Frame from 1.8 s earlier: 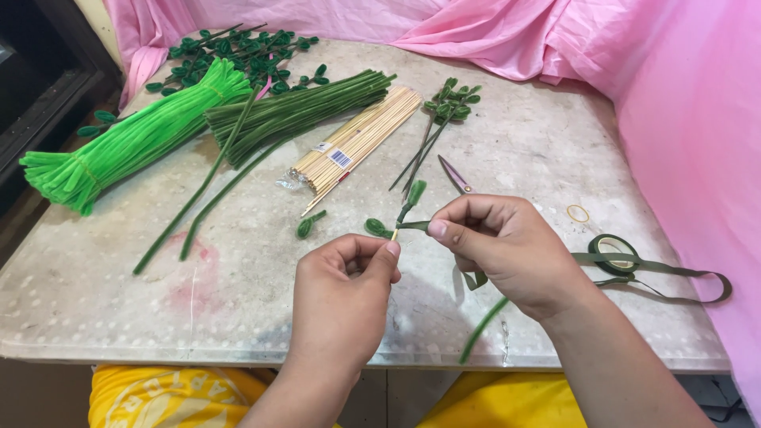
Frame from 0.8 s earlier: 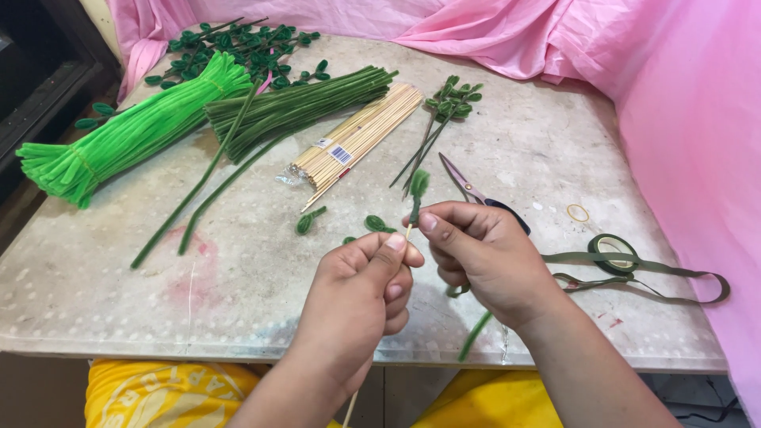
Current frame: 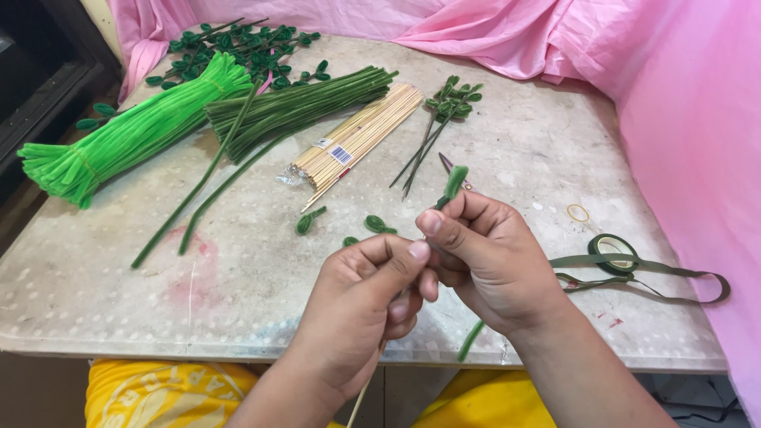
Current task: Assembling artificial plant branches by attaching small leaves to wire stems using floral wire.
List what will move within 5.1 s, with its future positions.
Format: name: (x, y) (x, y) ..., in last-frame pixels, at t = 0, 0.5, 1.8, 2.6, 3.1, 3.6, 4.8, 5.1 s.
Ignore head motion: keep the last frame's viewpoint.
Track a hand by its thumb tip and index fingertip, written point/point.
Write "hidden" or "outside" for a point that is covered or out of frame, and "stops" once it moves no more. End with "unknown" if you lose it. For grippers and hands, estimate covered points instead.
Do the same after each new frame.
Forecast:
wooden skewer stem with green leaf tip: (421, 252) (419, 247) (235, 233) (374, 240) (383, 242) (380, 257) (368, 249) (365, 246)
green floral tape roll with loose strip: (571, 262) (577, 259) (444, 282) (452, 284) (456, 283) (453, 281) (451, 280) (445, 282)
small green pipe-cleaner leaf: (377, 225) (377, 225) (377, 225) (431, 201) (425, 213) (421, 240) (414, 200) (395, 209)
left hand: (424, 243)/(420, 279) (421, 243)/(426, 270) (243, 201)/(257, 202) (407, 221)/(406, 244) (415, 234)/(408, 260) (418, 257)/(404, 285) (375, 224)/(395, 244) (372, 227)/(378, 243)
right hand: (426, 223)/(444, 231) (417, 215)/(414, 235) (372, 227)/(372, 202) (434, 210)/(435, 207) (426, 221)/(427, 222) (419, 246)/(429, 267) (422, 205)/(422, 201) (400, 209)/(398, 209)

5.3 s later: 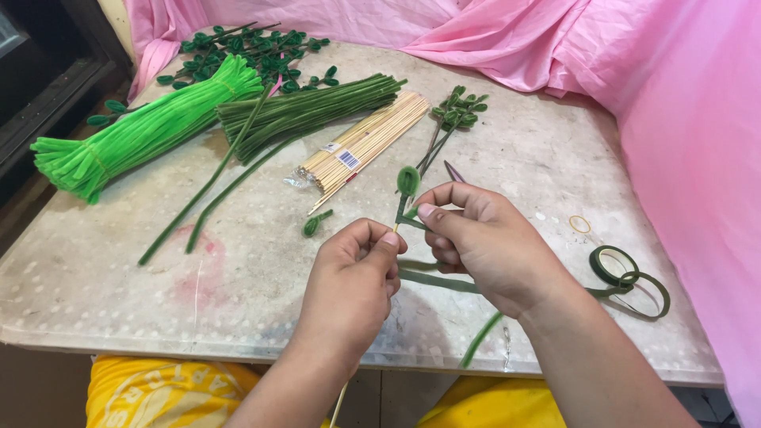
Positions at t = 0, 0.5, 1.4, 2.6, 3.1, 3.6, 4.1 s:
wooden skewer stem with green leaf tip: (390, 248) (402, 257) (408, 244) (406, 243) (409, 244) (411, 244) (375, 290)
green floral tape roll with loose strip: (458, 285) (479, 288) (475, 284) (473, 282) (569, 292) (560, 292) (551, 291)
small green pipe-cleaner leaf: (413, 214) (420, 219) (424, 208) (422, 208) (428, 205) (427, 208) (388, 230)
left hand: (394, 241)/(400, 255) (406, 239)/(418, 236) (418, 218)/(431, 237) (415, 218)/(434, 245) (412, 222)/(423, 253) (414, 226)/(412, 269) (389, 255)/(398, 264)
right hand: (421, 213)/(423, 213) (431, 208)/(433, 214) (431, 200)/(432, 209) (431, 200)/(432, 206) (431, 218)/(439, 232) (426, 226)/(433, 236) (401, 251)/(404, 265)

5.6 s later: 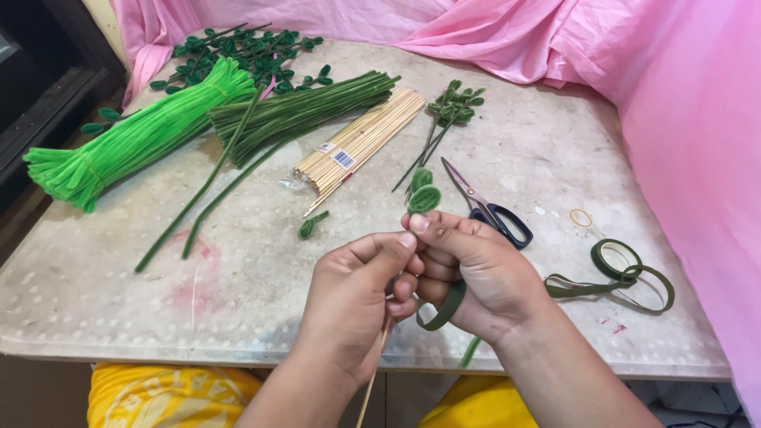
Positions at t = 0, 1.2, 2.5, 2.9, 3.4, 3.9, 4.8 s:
wooden skewer stem with green leaf tip: (397, 279) (405, 268) (396, 266) (386, 268) (405, 283) (401, 291) (395, 320)
green floral tape roll with loose strip: (564, 289) (557, 291) (551, 288) (559, 288) (551, 290) (551, 291) (543, 288)
small green pipe-cleaner leaf: (423, 200) (419, 198) (414, 210) (412, 211) (422, 212) (424, 221) (430, 239)
left hand: (413, 238)/(413, 257) (414, 244)/(418, 265) (404, 257)/(412, 277) (391, 256)/(407, 271) (413, 265)/(418, 276) (409, 268)/(420, 283) (426, 235)/(427, 262)
right hand: (413, 223)/(421, 238) (420, 231)/(413, 235) (406, 230)/(414, 250) (412, 231)/(380, 237) (422, 228)/(420, 241) (416, 234)/(405, 255) (413, 263)/(401, 286)

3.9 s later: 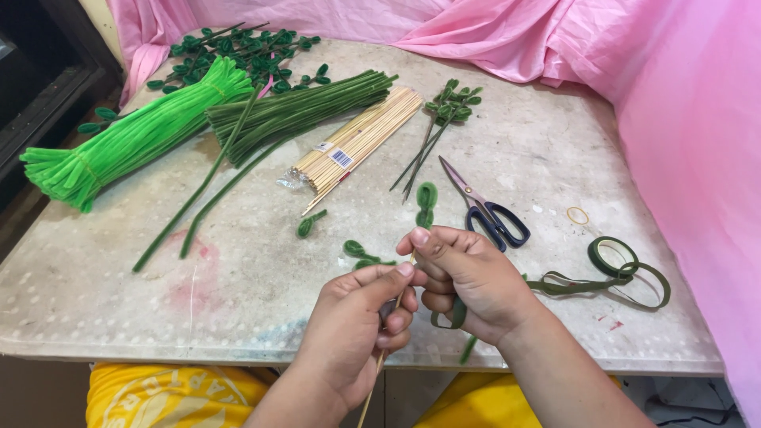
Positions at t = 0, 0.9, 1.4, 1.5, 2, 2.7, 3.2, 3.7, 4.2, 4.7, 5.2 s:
wooden skewer stem with green leaf tip: (402, 289) (396, 317) (380, 312) (382, 311) (385, 298) (419, 264) (403, 275) (410, 279) (405, 283) (373, 288) (339, 288)
green floral tape roll with loose strip: (551, 288) (543, 285) (545, 286) (545, 285) (547, 284) (589, 286) (562, 288) (559, 289) (556, 290) (512, 288) (526, 291)
small green pipe-cleaner leaf: (424, 219) (430, 237) (388, 216) (380, 223) (399, 209) (459, 163) (422, 190) (431, 203) (428, 202) (387, 193) (340, 196)
small green pipe-cleaner leaf: (356, 250) (356, 250) (356, 250) (356, 250) (356, 250) (356, 250) (356, 250) (356, 250) (356, 250) (356, 250) (358, 230)
left hand: (410, 266)/(421, 280) (427, 232)/(428, 260) (419, 213)/(434, 234) (406, 217)/(437, 231) (391, 243)/(390, 251) (425, 240)/(443, 251) (404, 254)/(424, 258) (409, 265)/(425, 262) (407, 262)/(415, 275) (375, 261)/(379, 268) (337, 263)/(346, 274)
right hand: (416, 232)/(405, 253) (413, 261)/(401, 283) (398, 254)/(402, 280) (399, 257)/(386, 277) (401, 227)/(421, 261) (458, 203)/(446, 212) (435, 225)/(426, 234) (430, 226)/(427, 239) (422, 231)/(420, 249) (505, 216)/(493, 225) (353, 252)/(364, 241)

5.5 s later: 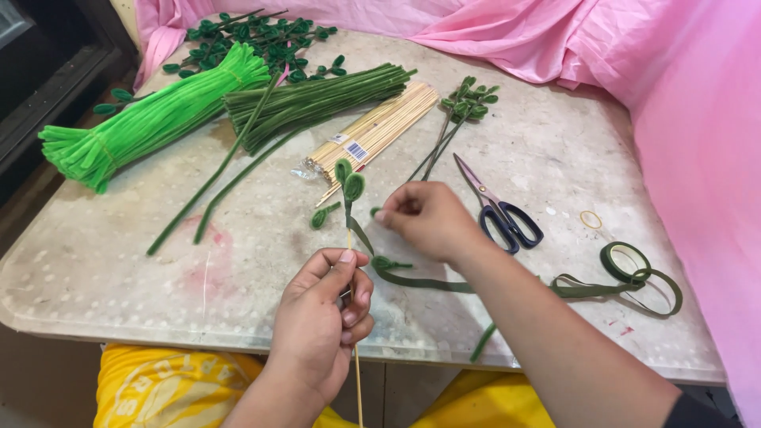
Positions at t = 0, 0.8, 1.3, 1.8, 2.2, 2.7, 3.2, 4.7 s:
wooden skewer stem with green leaf tip: (352, 279) (386, 271) (394, 271) (407, 266) (424, 265) (446, 248) (425, 250) (446, 265)
green floral tape roll with loose strip: (458, 287) (489, 290) (466, 289) (479, 290) (486, 290) (589, 293) (603, 291) (592, 292)
small green pipe-cleaner leaf: (353, 187) (400, 179) (402, 175) (419, 179) (458, 184) (493, 192) (465, 192) hidden
small green pipe-cleaner leaf: (377, 213) (435, 195) (432, 204) (453, 235) (478, 199) (464, 215) (474, 215) (464, 226)
left hand: (352, 257)/(361, 264) (390, 246)/(401, 252) (406, 229)/(420, 242) (439, 254)/(440, 266) (442, 246)/(421, 291) (449, 253)/(471, 280) (426, 252)/(434, 233) (455, 252)/(465, 265)
right hand: (375, 216)/(385, 219) (440, 188)/(437, 189) (428, 209)/(435, 209) (442, 242)/(455, 258) (470, 206)/(470, 207) (466, 208)/(457, 205) (467, 221)/(466, 222) (466, 232)/(467, 223)

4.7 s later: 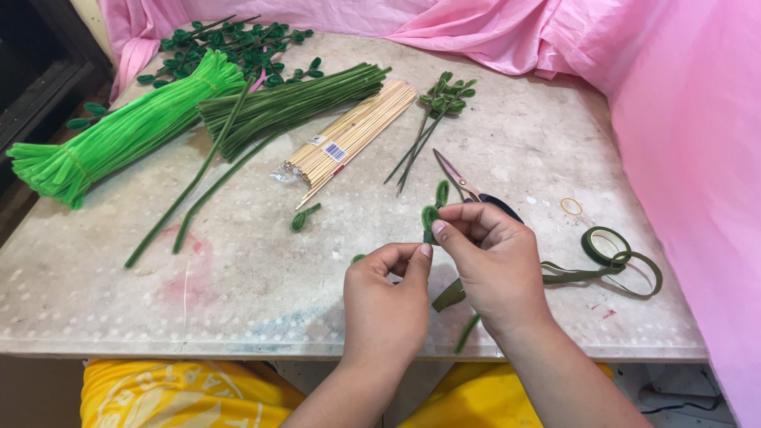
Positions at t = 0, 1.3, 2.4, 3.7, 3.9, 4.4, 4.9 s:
wooden skewer stem with green leaf tip: (420, 259) (407, 261) (393, 263) (417, 273) (410, 267) (414, 266) (406, 269)
green floral tape roll with loose strip: (561, 277) (549, 277) (547, 273) (567, 277) (580, 276) stops
small green pipe-cleaner leaf: hidden (433, 212) (411, 201) (432, 185) (435, 182) (439, 179) (421, 191)
small green pipe-cleaner leaf: (429, 219) (404, 218) (397, 192) (442, 204) (425, 190) (420, 189) (413, 199)
left hand: (427, 246)/(438, 259) (412, 246)/(428, 257) (400, 236)/(406, 251) (424, 268)/(428, 267) (416, 250)/(428, 249) (423, 243)/(436, 255) (402, 245)/(422, 265)
right hand: (438, 225)/(439, 216) (417, 232)/(418, 243) (402, 220)/(401, 229) (412, 225)/(446, 244) (427, 216)/(404, 221) (414, 222)/(442, 232) (412, 240)/(398, 239)

